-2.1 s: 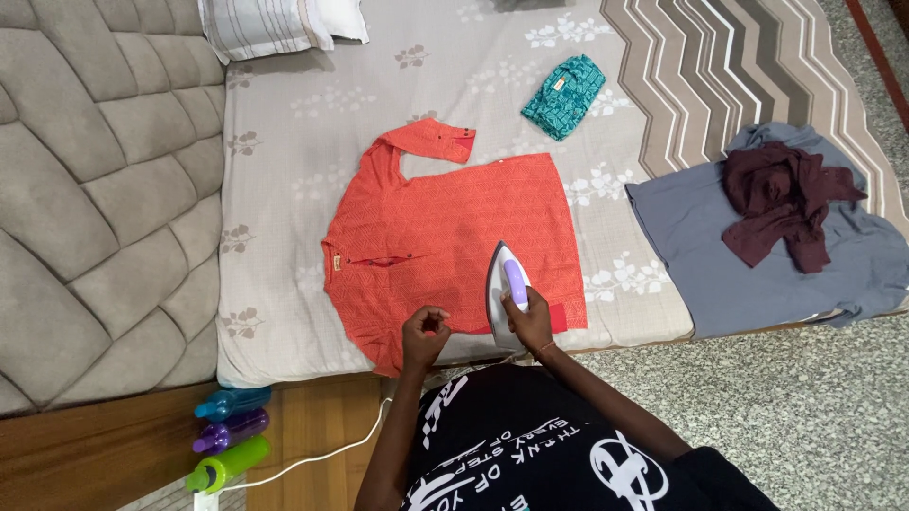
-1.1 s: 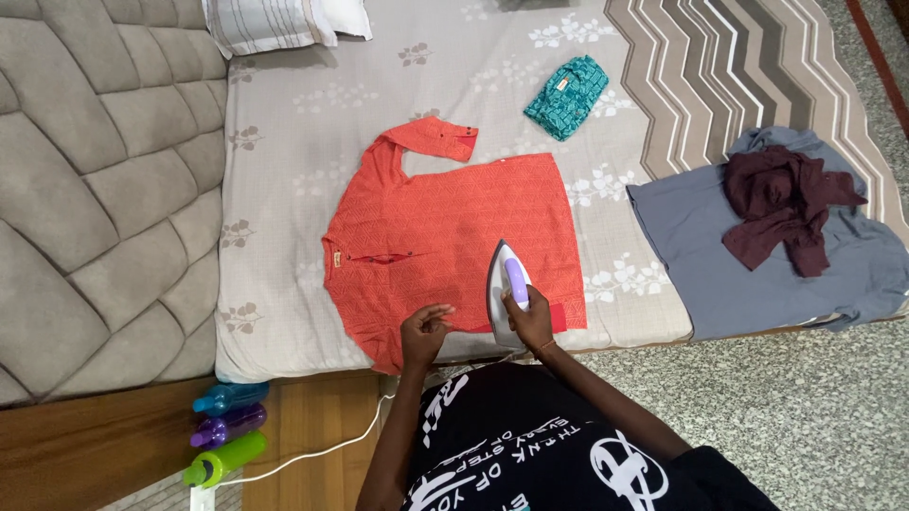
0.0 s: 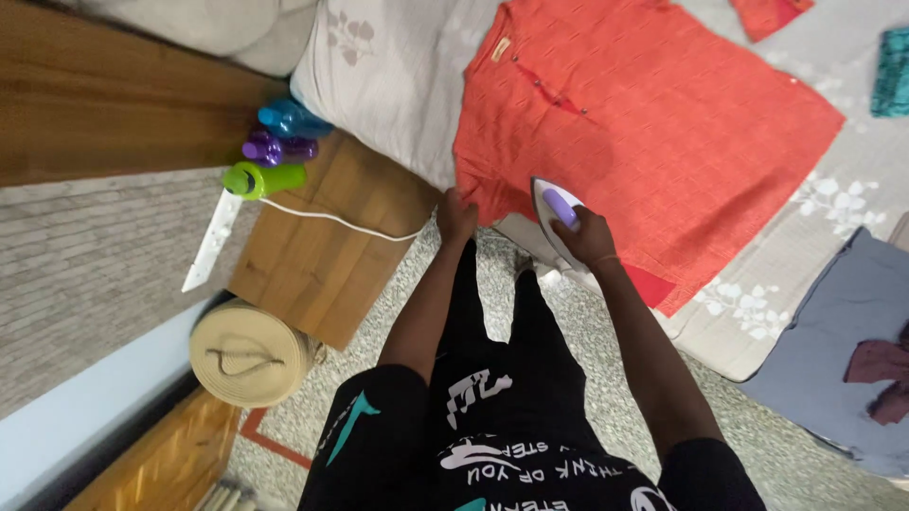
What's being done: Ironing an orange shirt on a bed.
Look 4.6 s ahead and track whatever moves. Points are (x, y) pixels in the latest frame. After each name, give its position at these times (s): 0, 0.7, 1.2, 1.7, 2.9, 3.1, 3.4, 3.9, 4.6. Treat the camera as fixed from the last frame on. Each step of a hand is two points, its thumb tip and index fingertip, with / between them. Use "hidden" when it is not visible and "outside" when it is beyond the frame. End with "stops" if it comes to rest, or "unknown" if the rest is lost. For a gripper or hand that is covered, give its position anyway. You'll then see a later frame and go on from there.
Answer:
white and purple iron: (564, 220) (502, 155) (479, 128) (506, 156) (547, 130) (563, 149) (519, 139) (534, 134) (538, 157)
orange shirt: (639, 142) (619, 101) (622, 116) (606, 116) (615, 153) stops
left hand: (474, 203)/(463, 190) (470, 199)/(463, 199) (467, 214)/(459, 210) (455, 158)/(447, 166) (446, 140)/(455, 90) (447, 148)/(455, 89) (453, 154)/(456, 79) (458, 157)/(453, 76) (452, 160)/(462, 80)
right hand: (552, 222)/(569, 215) (485, 163)/(506, 154) (465, 130)/(485, 125) (489, 162)/(508, 159) (537, 124)/(559, 126) (555, 141)/(573, 149) (507, 133)/(527, 136) (523, 130)/(544, 137) (530, 153)/(548, 161)

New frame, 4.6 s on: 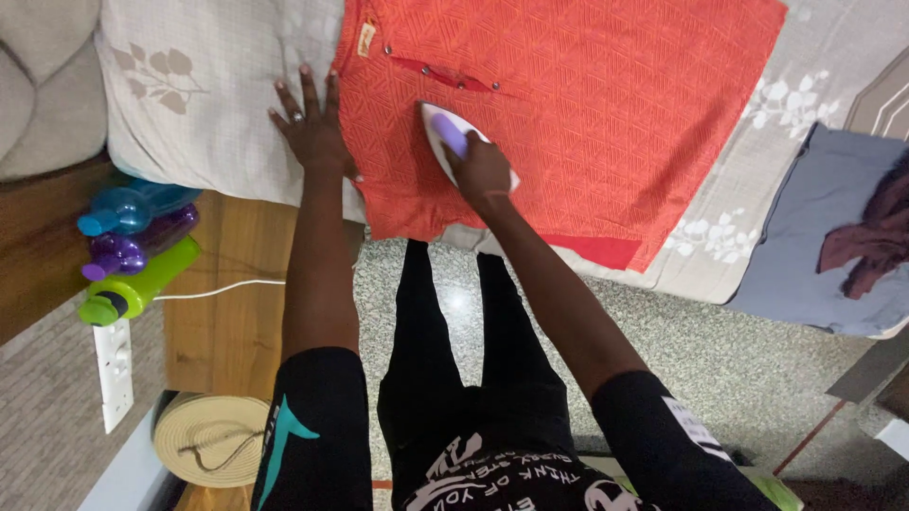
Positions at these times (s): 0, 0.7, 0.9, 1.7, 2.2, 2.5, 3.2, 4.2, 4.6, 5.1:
white and purple iron: (462, 143) (608, 166) (614, 175) (446, 156) (422, 158) (440, 174) (452, 201) (405, 154) (412, 159) (457, 190)
orange shirt: (557, 114) (557, 114) (557, 114) (564, 91) (566, 82) (569, 83) (553, 104) (555, 109) (555, 112) (555, 130)
left hand: (362, 174)/(331, 72) (363, 168)/(330, 68) (365, 161)/(319, 81) (403, 217)/(392, 218) (391, 211)/(393, 216) (395, 219)/(399, 219) (363, 185)/(360, 189) (364, 189)/(356, 186) stops
right hand: (451, 145)/(474, 142) (607, 152)/(618, 167) (609, 159)/(623, 174) (438, 173)/(440, 154) (414, 171)/(418, 159) (432, 188)/(433, 174) (446, 210)/(446, 196) (398, 161)/(402, 147) (405, 168)/(408, 154) (447, 201)/(453, 187)

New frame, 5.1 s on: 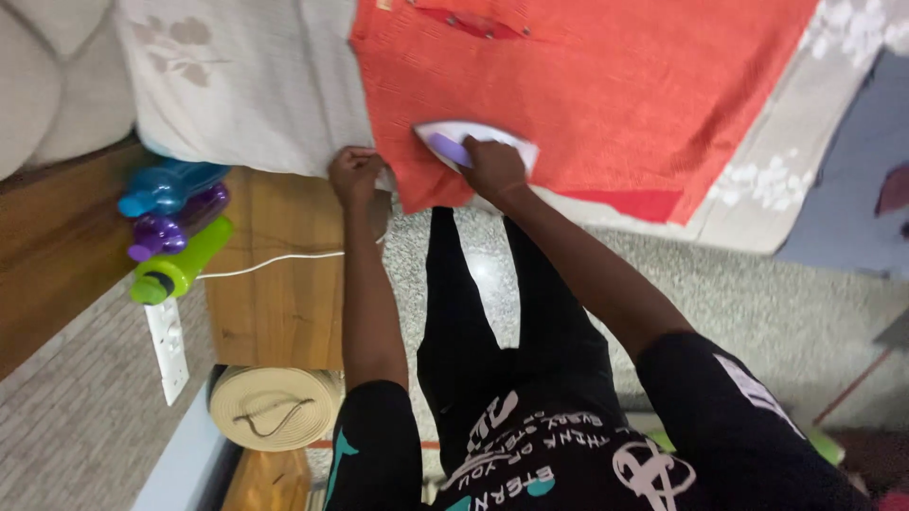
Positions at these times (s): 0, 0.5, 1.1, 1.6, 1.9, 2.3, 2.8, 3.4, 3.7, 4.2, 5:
white and purple iron: (470, 150) (543, 186) (554, 182) (652, 203) (694, 227) (680, 194) (715, 204) (509, 168) (429, 149) (466, 207) (440, 182)
orange shirt: (575, 78) (551, 101) (559, 110) (573, 86) (576, 81) (546, 79) (559, 86) (563, 79) (570, 76) (580, 73) (583, 63)
left hand: (380, 156)/(373, 152) (372, 158)/(365, 154) (499, 203)/(492, 188) (486, 211)/(487, 202) (485, 212)/(487, 199) (468, 195)/(441, 181) (408, 197)/(373, 191) (407, 220)/(407, 217) (412, 222)/(413, 219) (410, 217)/(408, 220) (432, 228)/(427, 231)
right hand: (461, 163)/(467, 148) (531, 198)/(539, 187) (541, 193)/(557, 186) (643, 203)/(655, 203) (700, 219)/(702, 229) (684, 191)/(688, 196) (722, 192)/(725, 205) (503, 184)/(517, 164) (417, 165)/(428, 147) (457, 228)/(462, 209) (431, 206)/(435, 187)

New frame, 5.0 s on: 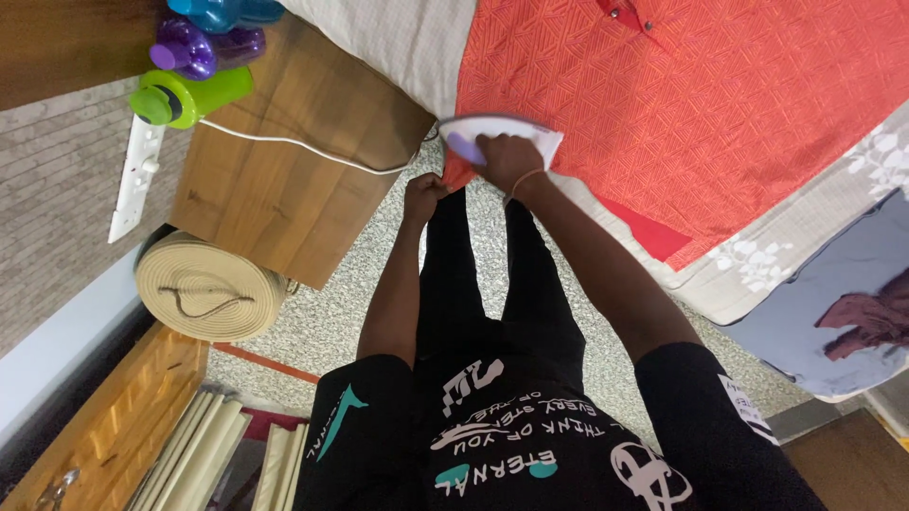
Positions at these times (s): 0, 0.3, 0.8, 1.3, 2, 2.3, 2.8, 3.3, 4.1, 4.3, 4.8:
white and purple iron: (493, 145) (503, 148) (511, 105) (505, 177) (521, 155) (488, 181) (595, 259) (664, 343) (697, 369) (699, 372) (702, 391)
orange shirt: (675, 97) (674, 101) (669, 100) (657, 110) (651, 130) (653, 132) (659, 119) (675, 133) (678, 163) (687, 197) (660, 142)
left hand: (450, 189)/(444, 190) (445, 190)/(441, 191) (447, 182)/(442, 183) (435, 180)/(434, 181) (424, 141)/(419, 144) (422, 141)/(418, 146) (431, 237)/(424, 218) (424, 308)/(423, 283) (414, 354)/(417, 314) (471, 382)/(482, 325) (742, 236)/(737, 216)
right hand: (473, 164)/(485, 147) (487, 161)/(499, 143) (492, 121)/(504, 108) (498, 182)/(505, 168) (500, 166)/(518, 154) (470, 196)/(486, 187) (587, 261)/(598, 262) (662, 346)/(668, 345) (701, 372)/(699, 367) (704, 375)/(701, 369) (711, 391)/(703, 387)

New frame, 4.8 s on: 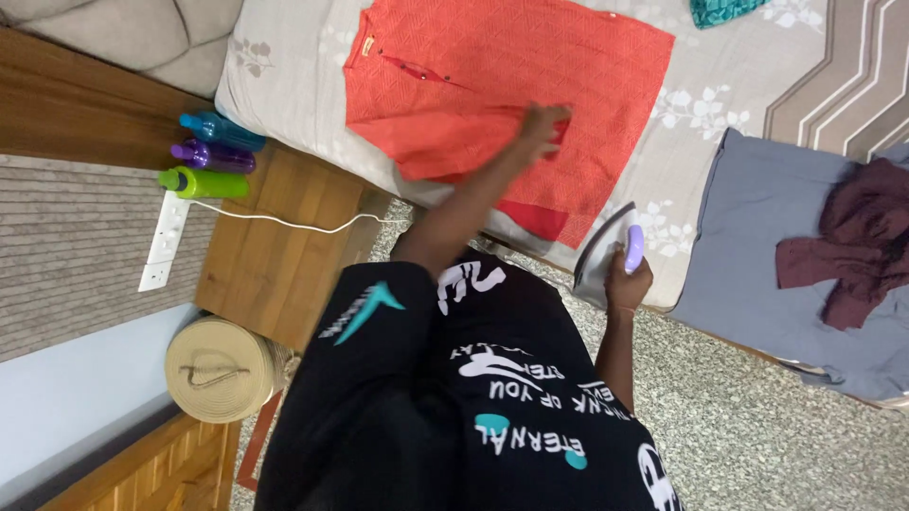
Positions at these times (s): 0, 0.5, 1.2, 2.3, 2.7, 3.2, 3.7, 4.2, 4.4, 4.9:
white and purple iron: (616, 253) (601, 254) (560, 207) (566, 214) (563, 213) (560, 214) (483, 144) (495, 140) (522, 142) (527, 146)
orange shirt: (508, 102) (502, 113) (528, 111) (525, 95) (525, 100) (517, 114) (515, 82) stops
left hand: (562, 109)/(565, 110) (466, 217)/(469, 208) (436, 175)/(434, 184) (392, 101)/(392, 93) (383, 102)/(378, 95) (439, 177)/(435, 184) (432, 160)/(418, 100) (439, 177)/(414, 125) (440, 167)/(415, 127) (440, 179)/(414, 124)
right hand: (619, 245)/(618, 252) (605, 246)/(605, 256) (559, 206)/(567, 217) (566, 213)/(572, 220) (561, 212)/(568, 220) (557, 212)/(564, 219) (472, 149)/(485, 152) (482, 137)/(497, 139) (514, 138)/(531, 140) (515, 141)/(531, 148)

